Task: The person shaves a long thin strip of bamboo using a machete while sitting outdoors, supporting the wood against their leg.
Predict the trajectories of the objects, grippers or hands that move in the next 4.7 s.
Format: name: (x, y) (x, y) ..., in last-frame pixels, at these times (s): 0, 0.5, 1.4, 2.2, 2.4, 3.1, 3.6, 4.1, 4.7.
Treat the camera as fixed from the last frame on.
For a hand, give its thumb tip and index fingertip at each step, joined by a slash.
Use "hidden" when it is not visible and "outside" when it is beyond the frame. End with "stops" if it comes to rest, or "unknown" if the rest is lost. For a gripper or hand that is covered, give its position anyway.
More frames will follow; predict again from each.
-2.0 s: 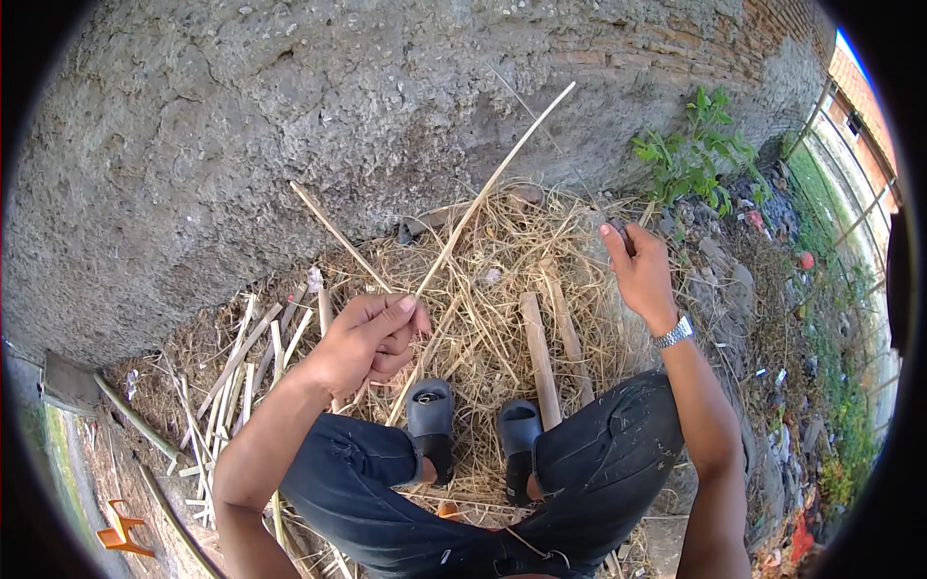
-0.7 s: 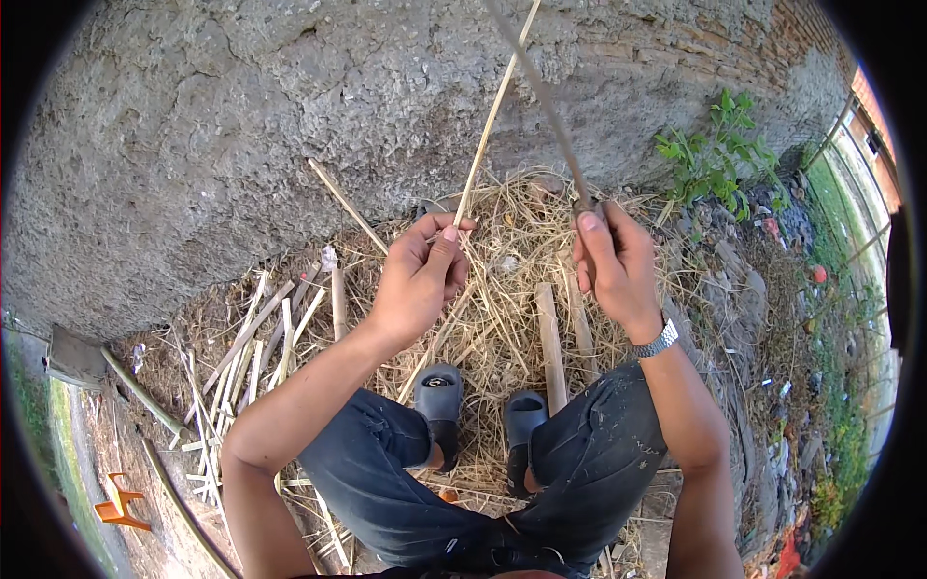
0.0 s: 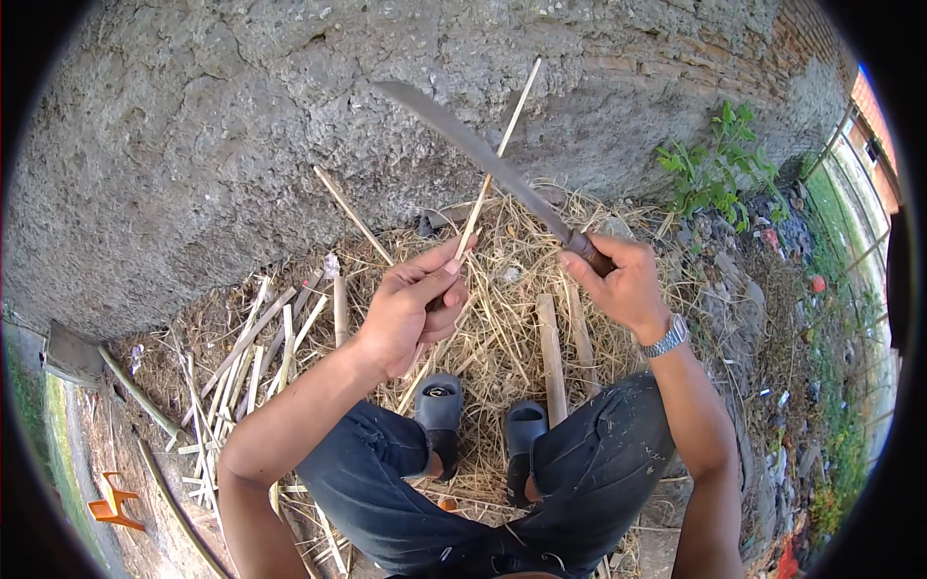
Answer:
machete with wooden handle: (500, 171) (447, 229) (477, 210) (569, 158) (554, 179) (498, 223) (612, 167) (614, 184) (480, 190)
long thin bamboo strip: (475, 214) (481, 210) (487, 254) (496, 276) (493, 277) (485, 278) (500, 278) (494, 326) (517, 312)
left hand: (456, 261)/(475, 237) (460, 257)/(479, 232) (465, 284)/(488, 265) (451, 308)/(475, 295) (453, 316)/(476, 301) (437, 316)/(466, 305) (437, 324)/(461, 327) (509, 286)/(521, 294) (525, 292)/(510, 282)
right hand: (561, 261)/(576, 254) (536, 300)/(558, 269) (553, 291)/(580, 273) (604, 239)/(622, 244) (597, 256)/(617, 261) (577, 269)/(598, 263) (619, 215)/(611, 242) (554, 236)/(571, 242) (516, 290)/(534, 277)

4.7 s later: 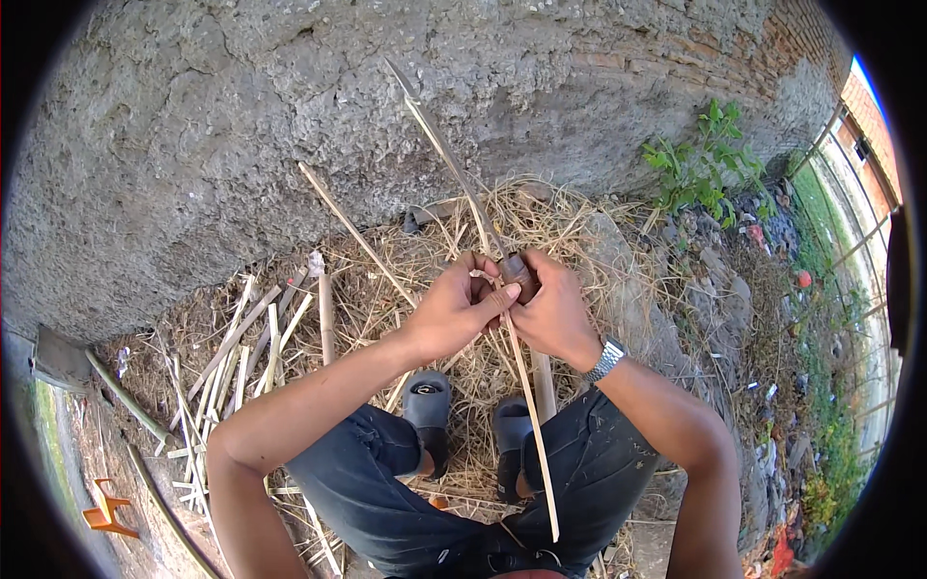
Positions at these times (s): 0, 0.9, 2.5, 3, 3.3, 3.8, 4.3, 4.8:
machete with wooden handle: (466, 185) (452, 170) (601, 177) (654, 172) (442, 257) (429, 280) (461, 218) (474, 206)
long thin bamboo strip: (505, 308) (424, 280) (505, 330) (496, 262) (489, 256) (474, 275) (478, 266) (475, 288)
left hand: (514, 288)/(498, 278) (427, 228)/(438, 257) (505, 310)/(525, 361) (479, 279)/(482, 309) (468, 269)/(475, 298) (451, 296)/(449, 324) (464, 271)/(465, 299) (458, 297)/(457, 325)
right hand: (504, 286)/(522, 273) (506, 279)/(536, 264) (552, 249)/(569, 252) (637, 212)/(621, 229) (526, 309)/(544, 286) (527, 319)/(541, 295) (547, 294)/(568, 251) (546, 284)/(563, 254)

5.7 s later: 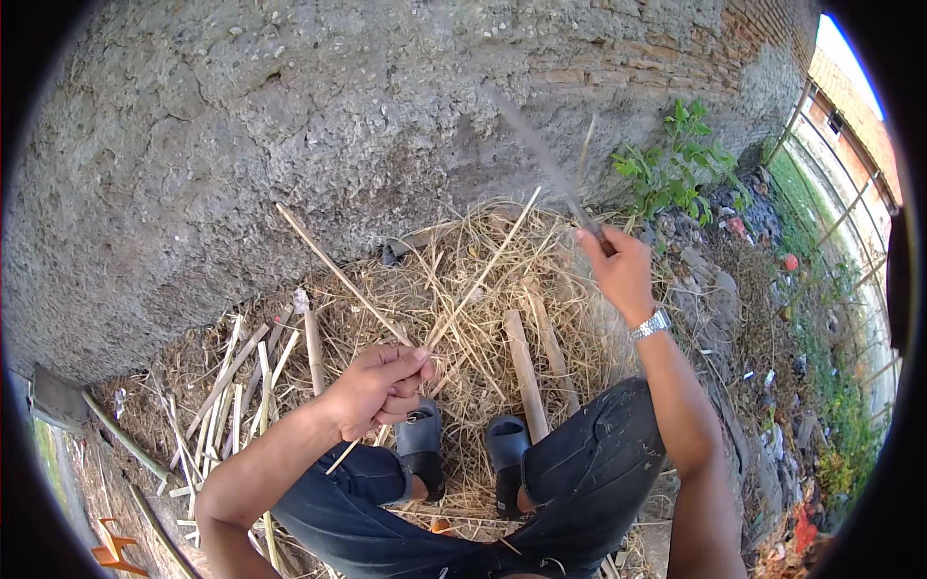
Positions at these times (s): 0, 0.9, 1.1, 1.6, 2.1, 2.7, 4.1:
machete with wooden handle: (552, 169) (454, 226) (419, 269) (580, 177) (593, 191) (577, 209) (483, 206)
long thin bamboo strip: (448, 324) (451, 294) (443, 293) (424, 287) (485, 294) (430, 249) (422, 284)
left hand: (424, 342)/(427, 371) (433, 321)/(445, 320) (424, 322)/(433, 320) (399, 327)/(409, 322) (444, 333)/(451, 323) (437, 305)/(447, 307) (406, 298)/(414, 285)
right hand: (582, 242)/(595, 245) (517, 301)/(532, 267) (500, 328)/(512, 287) (599, 240)/(602, 244) (548, 251)/(569, 241) (541, 267)/(559, 251) (521, 297)/(540, 267)

